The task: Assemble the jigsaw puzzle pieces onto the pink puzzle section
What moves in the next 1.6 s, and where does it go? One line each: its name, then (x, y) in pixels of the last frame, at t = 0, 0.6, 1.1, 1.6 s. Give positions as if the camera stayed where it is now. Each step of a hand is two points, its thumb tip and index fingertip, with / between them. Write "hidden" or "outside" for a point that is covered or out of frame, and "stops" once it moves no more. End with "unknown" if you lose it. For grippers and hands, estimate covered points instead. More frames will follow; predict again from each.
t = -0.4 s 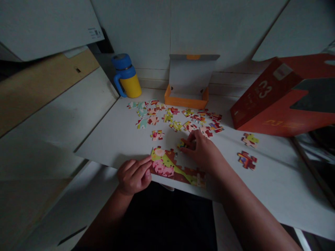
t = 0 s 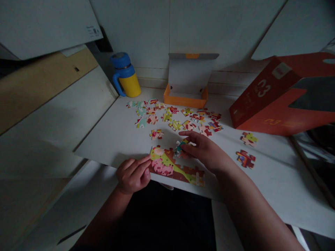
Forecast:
teal and green puzzle piece: (181, 146) (181, 155) stops
right hand: (181, 147)/(180, 136) (186, 154)/(188, 154) (184, 160)/(187, 154) (183, 164)/(182, 153)

